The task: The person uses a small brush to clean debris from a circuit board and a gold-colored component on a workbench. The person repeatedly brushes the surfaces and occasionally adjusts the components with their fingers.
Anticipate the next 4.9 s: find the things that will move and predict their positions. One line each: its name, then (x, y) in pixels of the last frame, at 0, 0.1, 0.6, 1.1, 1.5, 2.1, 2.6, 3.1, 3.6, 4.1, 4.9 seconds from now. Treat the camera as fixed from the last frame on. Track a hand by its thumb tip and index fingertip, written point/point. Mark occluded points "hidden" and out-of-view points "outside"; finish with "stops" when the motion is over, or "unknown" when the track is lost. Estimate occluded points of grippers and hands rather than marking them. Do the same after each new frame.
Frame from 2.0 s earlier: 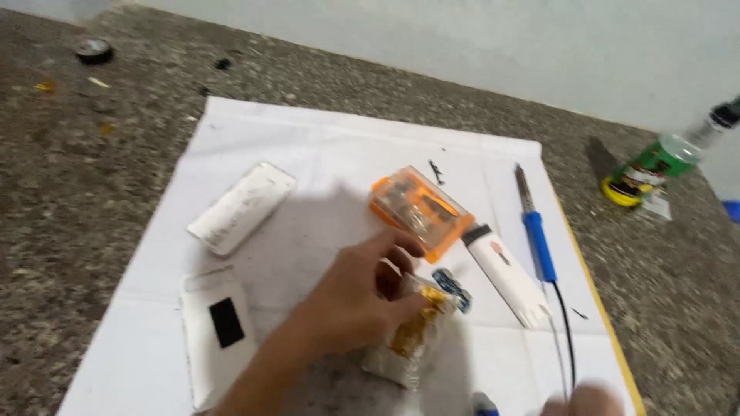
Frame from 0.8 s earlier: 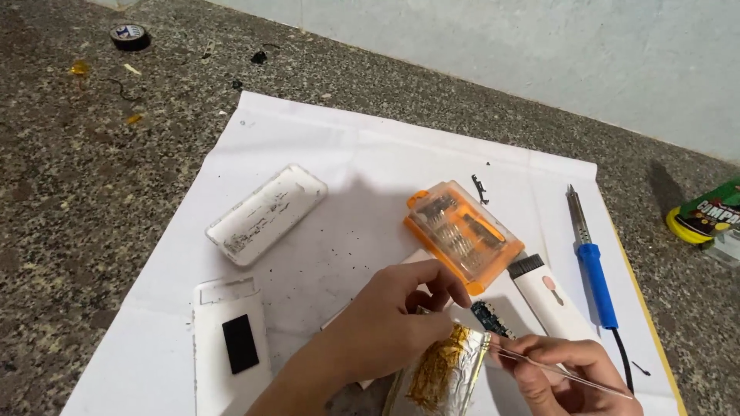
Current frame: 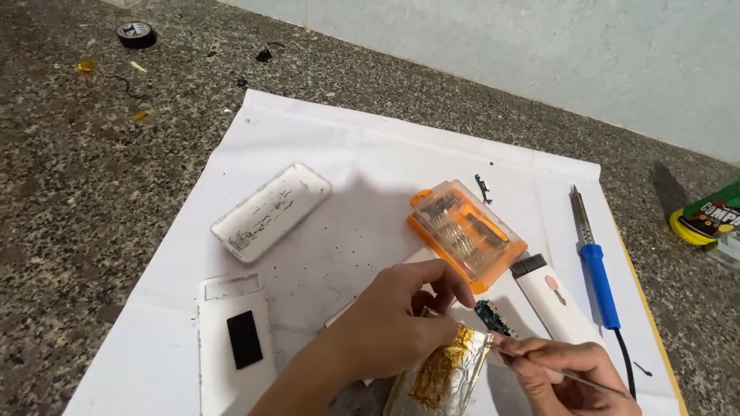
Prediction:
silver pouch battery with gold tape: (442, 372) (442, 372) (437, 371) (437, 369) (438, 369) (437, 369) (430, 372) (444, 383) (440, 374) (440, 374) (463, 372)
metal tweezers: (563, 373) (563, 374) (558, 372) (557, 371) (558, 379) (564, 372) (566, 368) (561, 371) (577, 362) (570, 358) (592, 352)
left hand: (450, 324)/(462, 313) (451, 322)/(462, 312) (450, 324)/(462, 313) (450, 324)/(462, 313) (451, 324)/(462, 314) (452, 327)/(464, 316) (439, 332)/(459, 322) (492, 355)/(490, 358) (408, 284)/(406, 280) (359, 258)/(370, 256) outside
right hand: (518, 363)/(524, 360) (521, 364)/(530, 361) (518, 371)/(529, 371) (521, 370)/(531, 364) (515, 369)/(523, 367) (524, 371)/(532, 364) (533, 366)/(540, 357) (518, 373)/(531, 358) (546, 358)/(556, 353) (535, 357)/(545, 353) (570, 353)/(578, 344)

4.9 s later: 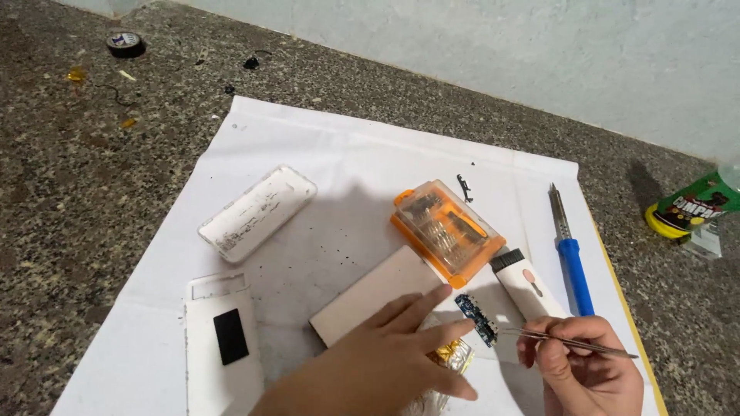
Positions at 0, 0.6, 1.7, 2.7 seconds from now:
silver pouch battery with gold tape: (445, 364) hidden (472, 360) (476, 363)
metal tweezers: (568, 341) (579, 340) (581, 369) (584, 357)
left hand: (435, 413)/(466, 405) outside/(478, 403) (505, 395)/(489, 311) (504, 404)/(486, 318)
right hand: (547, 343)/(555, 334) (559, 345)/(566, 335) (555, 372)/(558, 367) (569, 359)/(578, 356)

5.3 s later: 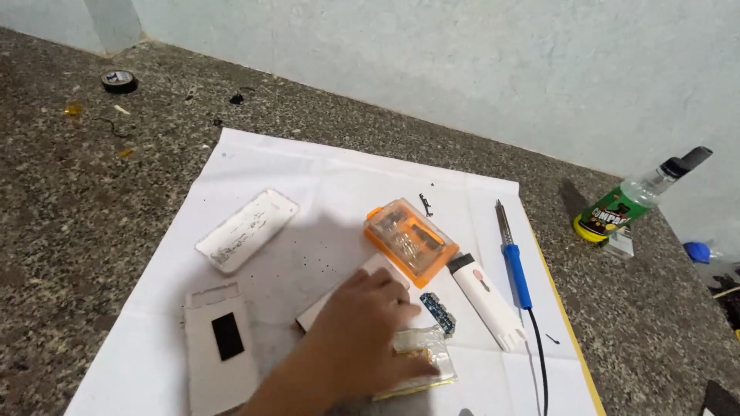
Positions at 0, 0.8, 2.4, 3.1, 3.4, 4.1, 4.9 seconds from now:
silver pouch battery with gold tape: (410, 361) (447, 351) (430, 316) (423, 301) (424, 312) (439, 320) (440, 320)
metal tweezers: hidden hidden (509, 316) (520, 318) (530, 326) hidden (506, 345)
left hand: (440, 375)/(405, 326) (442, 388)/(429, 326) (452, 347)/(441, 272) (415, 306)/(407, 292) (421, 313)/(426, 298) (435, 318)/(448, 306) (440, 314)/(448, 305)

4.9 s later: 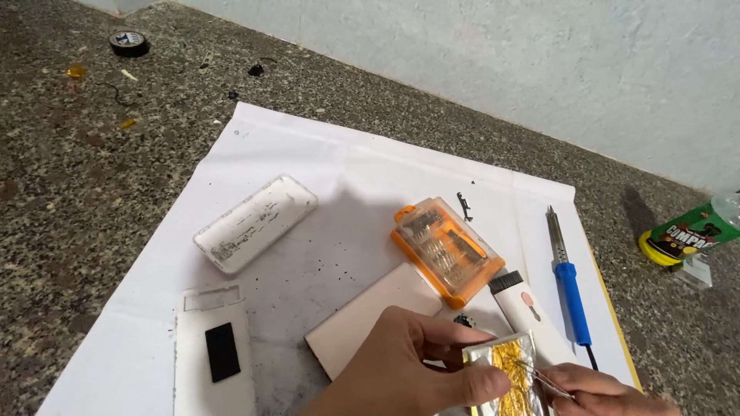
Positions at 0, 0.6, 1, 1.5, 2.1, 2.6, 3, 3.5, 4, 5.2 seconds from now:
left hand: (509, 379)/(510, 356) (508, 370)/(512, 348) (501, 366)/(513, 353) (497, 362)/(504, 347) (499, 364)/(506, 354) (500, 368)/(508, 352) (498, 363)/(504, 350) (497, 360)/(504, 346) (498, 361)/(503, 351) (493, 356)/(500, 346)
right hand: outside/(578, 397) (575, 403)/(560, 375) (594, 403)/(564, 376) outside/(586, 393) (568, 413)/(580, 403) (578, 414)/(578, 405) outside/(577, 400) outside/(587, 393) outside/(566, 393) outside/(579, 403)

